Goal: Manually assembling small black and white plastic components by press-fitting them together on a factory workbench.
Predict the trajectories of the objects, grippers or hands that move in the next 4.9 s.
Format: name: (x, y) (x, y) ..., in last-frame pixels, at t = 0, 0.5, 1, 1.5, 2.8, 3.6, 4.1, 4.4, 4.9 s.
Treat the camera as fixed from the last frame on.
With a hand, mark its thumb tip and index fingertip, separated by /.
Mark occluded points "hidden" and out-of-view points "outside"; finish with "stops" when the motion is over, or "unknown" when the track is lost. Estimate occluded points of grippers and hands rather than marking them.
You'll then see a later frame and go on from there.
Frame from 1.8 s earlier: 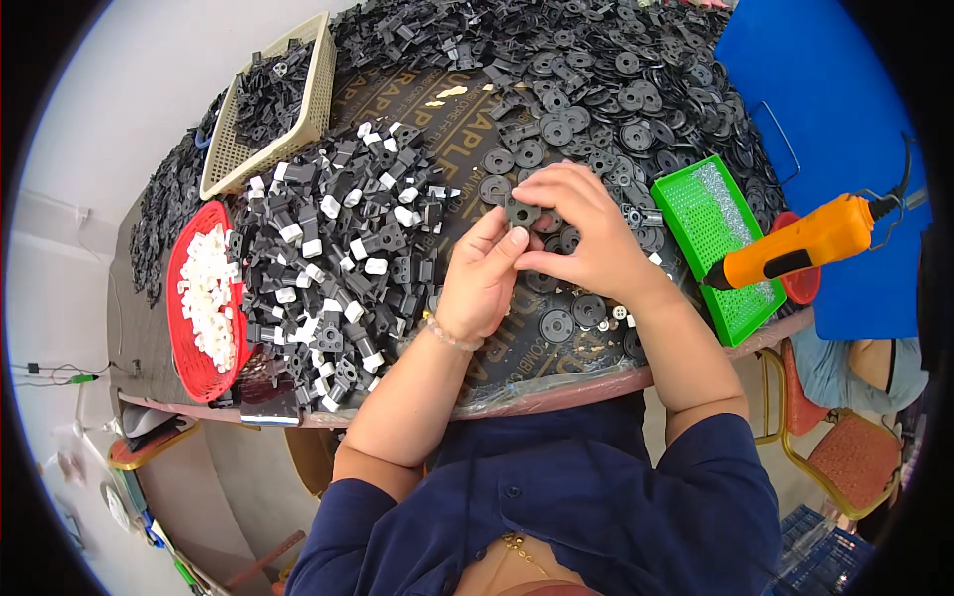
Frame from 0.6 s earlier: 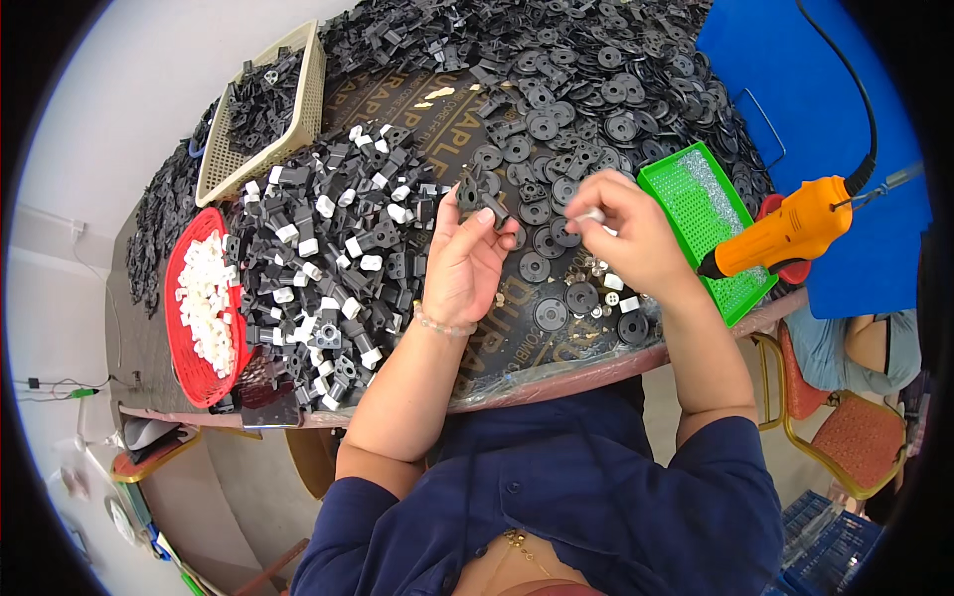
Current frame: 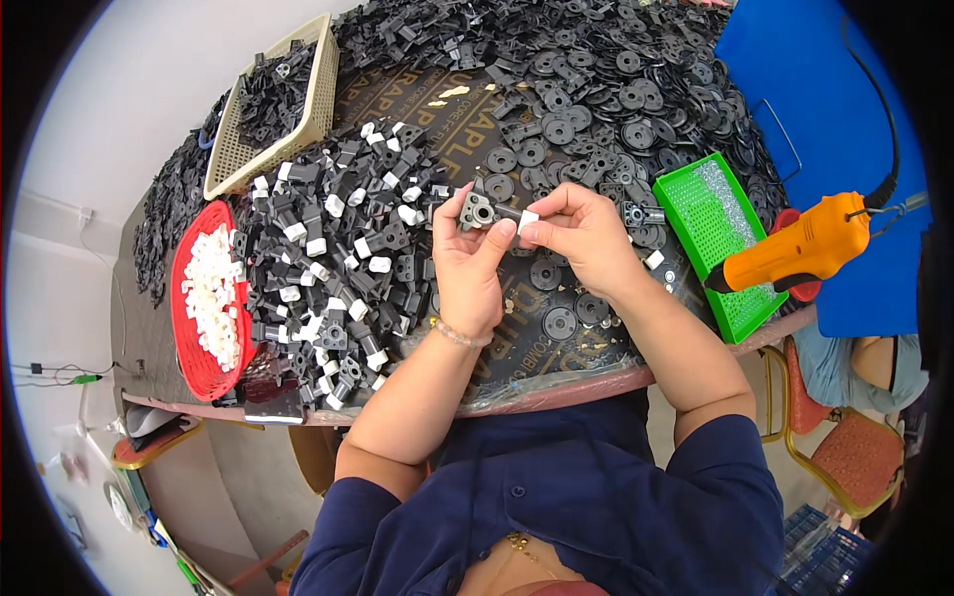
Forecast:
black plastic bracket half: hidden hidden hidden (491, 206) (496, 206) (508, 209) (526, 208) (495, 199) (479, 202)
black plastic cover plate: hidden hidden hidden hidden (539, 201) (518, 205) (532, 207) (499, 197) (482, 200)
white plastic cap: hidden hidden hidden hidden hidden hidden hidden (597, 227) (533, 192)
left hand: (507, 224)/(471, 186) (492, 214)/(511, 195) (499, 218)/(512, 205) (454, 206)/(489, 190) (493, 214)/(488, 184) (501, 214)/(515, 189) (529, 234)/(526, 216) (507, 223)/(497, 212) (491, 210)/(474, 183)
right hand: (527, 230)/(530, 212) (499, 248)/(496, 165) (419, 101)/(415, 82) (509, 174)/(487, 145) (551, 219)/(519, 177) (527, 223)/(517, 180) (546, 205)/(547, 189) (597, 233)/(600, 216) (537, 200)/(525, 183)

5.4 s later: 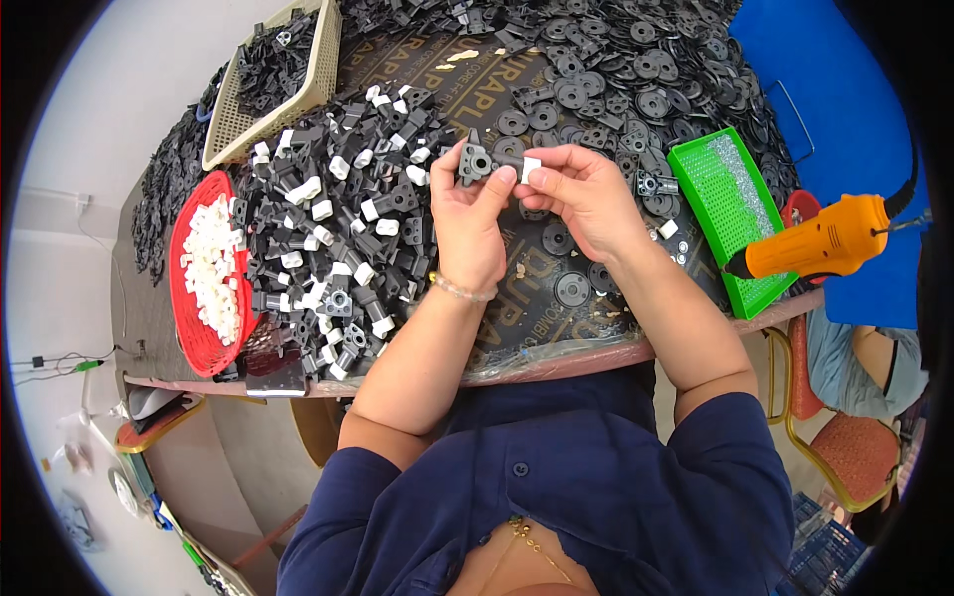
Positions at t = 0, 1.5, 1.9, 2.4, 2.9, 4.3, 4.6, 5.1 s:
black plastic bracket half: hidden (493, 141) (507, 165) (515, 164) (514, 162) (546, 175) (544, 174) (567, 185)
black plastic cover plate: hidden hidden hidden (607, 120) (578, 160) (553, 173) (550, 171) (573, 182)
left hand: (508, 172)/(474, 142) (519, 175)/(470, 127) (504, 167)/(498, 144) (512, 172)/(506, 148) (512, 170)/(502, 143) (548, 201)/(545, 185) (546, 202)/(537, 178) (566, 214)/(558, 191)
right hand: (535, 171)/(527, 155) (502, 143)/(490, 114) (609, 120)/(607, 102) (611, 127)/(607, 111) (558, 155)/(566, 146) (560, 179)/(560, 163) (556, 180)/(550, 167) (585, 185)/(582, 170)

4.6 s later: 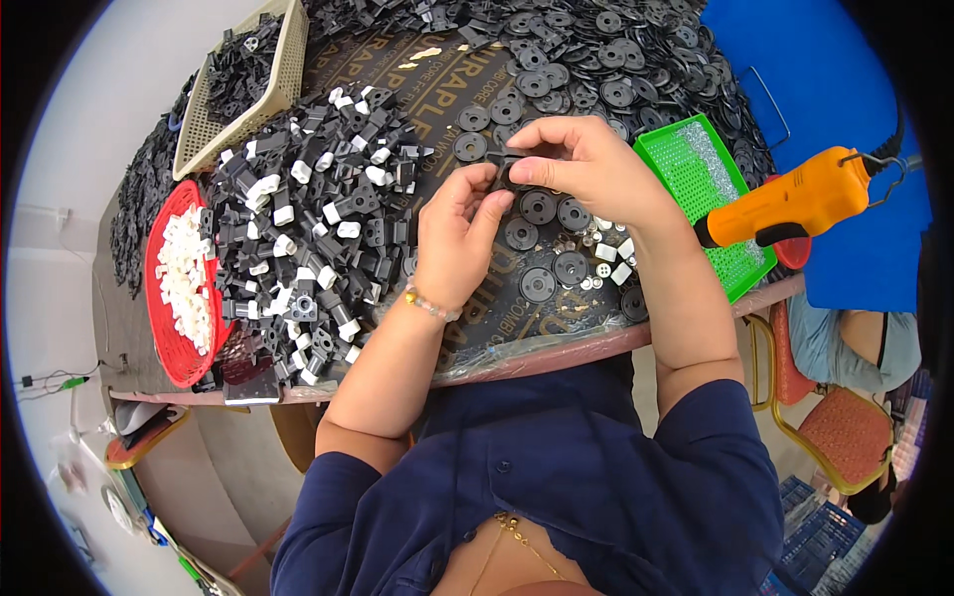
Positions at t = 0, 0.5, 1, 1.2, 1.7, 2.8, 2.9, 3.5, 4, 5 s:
black plastic bracket half: (502, 168) (526, 179) (490, 164) (487, 159) (468, 167) (406, 117) (377, 123) hidden hidden hidden
black plastic cover plate: (508, 165) (532, 176) (492, 161) (488, 158) (469, 165) (409, 116) (380, 122) hidden hidden hidden
white plastic cap: hidden hidden (602, 216) (600, 191) (512, 183) (426, 160) (397, 165) hidden hidden hidden
black plastic bracket half: hidden hidden hidden hidden hidden hidden hidden hidden (484, 100) (495, 181)
left hand: (506, 197)/(497, 173) (526, 208)/(517, 185) (486, 189)/(494, 180) (490, 175)/(492, 172) (489, 184)/(493, 182) (413, 173)/(466, 138) (417, 177)/(466, 145) (445, 177)/(476, 166) (456, 166)/(467, 147) (481, 177)/(487, 159)
right hand: (512, 174)/(507, 161) (543, 178)/(540, 162) (605, 221)/(609, 206) (596, 200)/(588, 177) (512, 193)/(515, 171) (408, 194)/(369, 105) (380, 198)/(341, 112) (465, 31)/(471, 6) (500, 111)/(495, 96) (593, 183)/(570, 137)

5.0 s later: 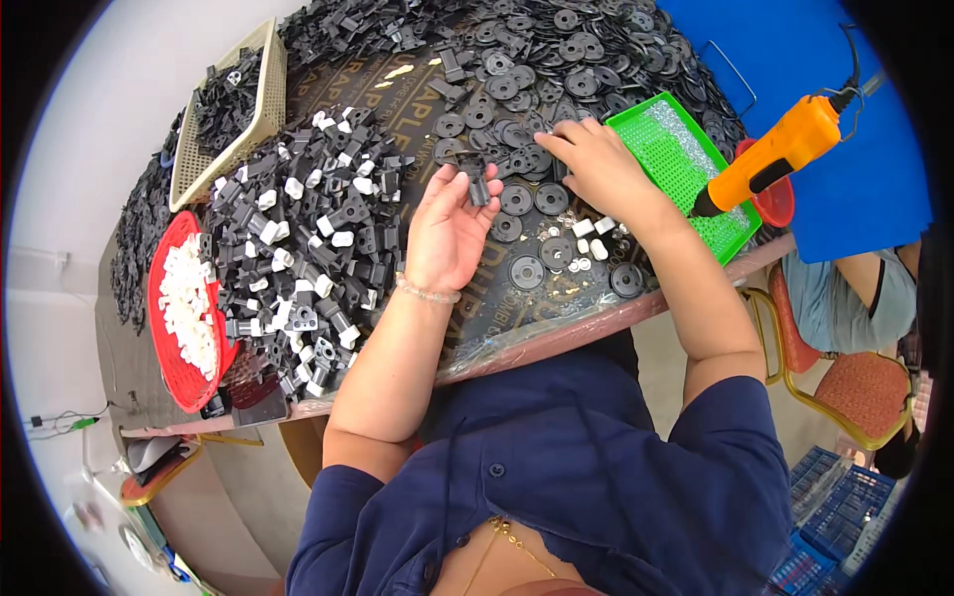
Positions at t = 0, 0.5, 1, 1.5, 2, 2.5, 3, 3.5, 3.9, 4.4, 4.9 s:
black plastic bracket half: (474, 179) (485, 172) (487, 174) (507, 178) (481, 161) (458, 175) (453, 171) (279, 186) hidden hidden hidden
black plastic cover plate: hidden (486, 160) (489, 163) (512, 175) (483, 158) (459, 173) (454, 169) (281, 184) hidden hidden hidden
white plastic cap: hidden hidden hidden (580, 224) (583, 227) (510, 179) (497, 179) (282, 216) hidden hidden hidden
black plastic bracket half: hidden hidden hidden hidden hidden hidden hidden hidden hidden (427, 154) (469, 168)
left hand: (460, 176)/(464, 160) (470, 176)/(477, 159) (467, 175)/(480, 159) (510, 203)/(506, 180) (481, 186)/(487, 175) (480, 186)/(479, 176) (473, 181)/(488, 183) (421, 176)/(467, 160) (419, 175)/(448, 167) (415, 168)/(440, 154) (462, 173)/(455, 149)
right hand: (569, 172)/(541, 130) (505, 200)/(496, 152) (504, 212)/(495, 153) (530, 178)/(523, 151) (586, 225)/(581, 206) (514, 187)/(512, 169) (496, 198)/(495, 154) (292, 233)/(260, 156) (304, 101)/(291, 77) (443, 157)/(442, 141) (576, 130)/(571, 104)

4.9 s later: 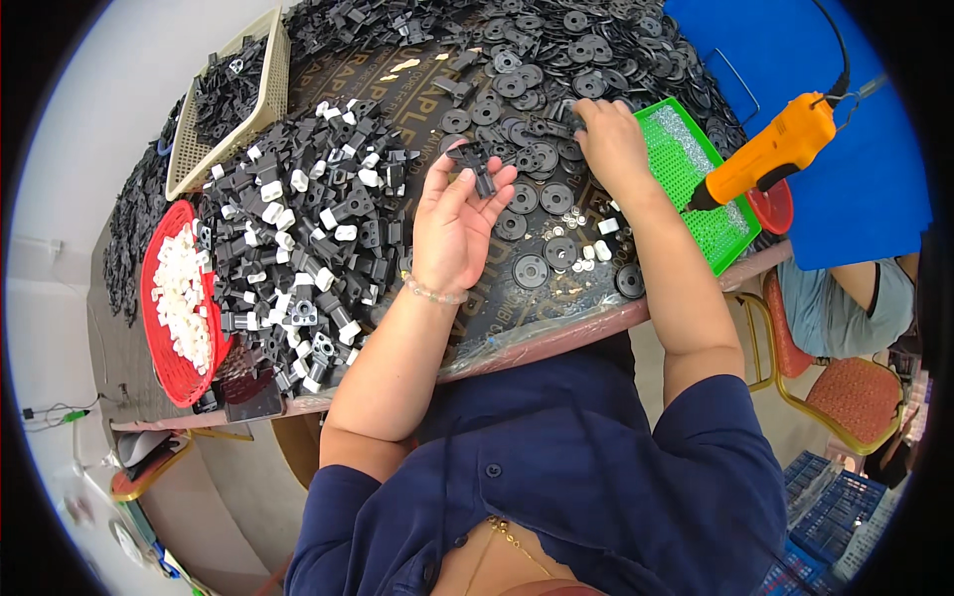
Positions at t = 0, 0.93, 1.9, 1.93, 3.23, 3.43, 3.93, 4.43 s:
black plastic bracket half: (475, 165) (479, 167) (450, 162) (448, 160) (453, 159) (476, 144) hidden hidden
black plastic cover plate: (571, 116) (484, 161) (453, 161) (449, 159) (454, 156) (482, 141) hidden hidden
white plastic cap: (608, 226) hidden (607, 228) (607, 229) (500, 180) (504, 183) hidden hidden
left hand: (469, 171)/(462, 146) (467, 171)/(470, 149) (470, 175)/(460, 159) (468, 175)/(456, 158) (474, 174)/(456, 147) (464, 167)/(496, 156) (402, 181)/(444, 161) (439, 170)/(455, 160)
right hand: (582, 132)/(578, 106) (495, 204)/(479, 134) (618, 225)/(611, 211) (618, 225)/(611, 214) (495, 197)/(487, 150) (488, 203)/(463, 117) (225, 240)/(193, 177) (596, 143)/(592, 119)

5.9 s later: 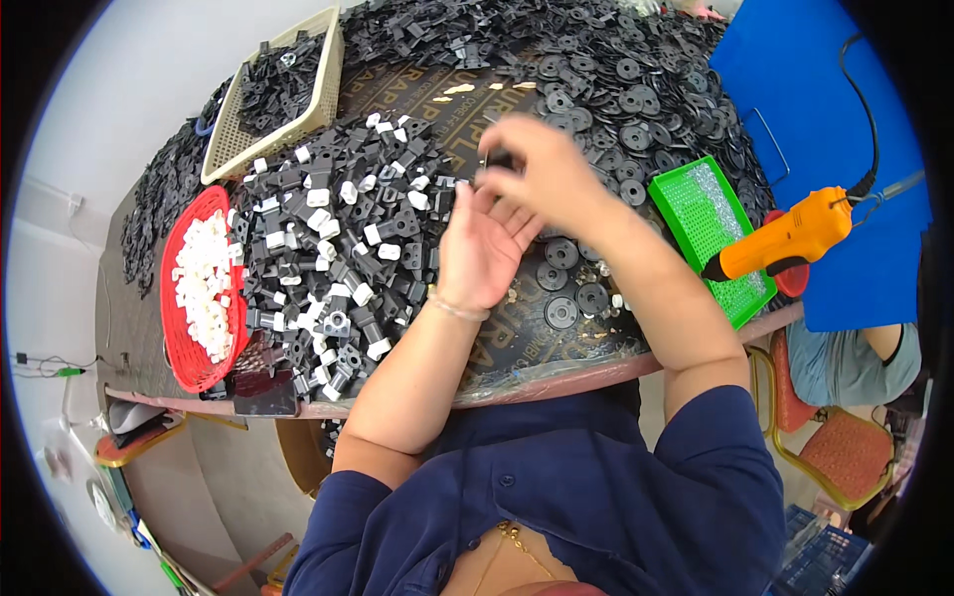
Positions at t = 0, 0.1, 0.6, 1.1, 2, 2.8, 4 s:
black plastic bracket half: (502, 158) (506, 220) (513, 198) (518, 199) (537, 214) (544, 205) (488, 192)
black plastic cover plate: hidden hidden (544, 211) (541, 207) (548, 206) (551, 203) (491, 191)
left hand: (462, 184)/(507, 170) (477, 183)/(499, 170) (518, 207)/(514, 184) (515, 207)/(513, 180) (523, 215)/(534, 198) (544, 228)/(550, 193) (498, 199)/(482, 174)
right hand: (490, 175)/(488, 149) (502, 231)/(490, 201) (544, 212)/(525, 181) (552, 224)/(541, 188) (553, 221)/(554, 182) (562, 214)/(557, 177) (623, 246)/(623, 239)

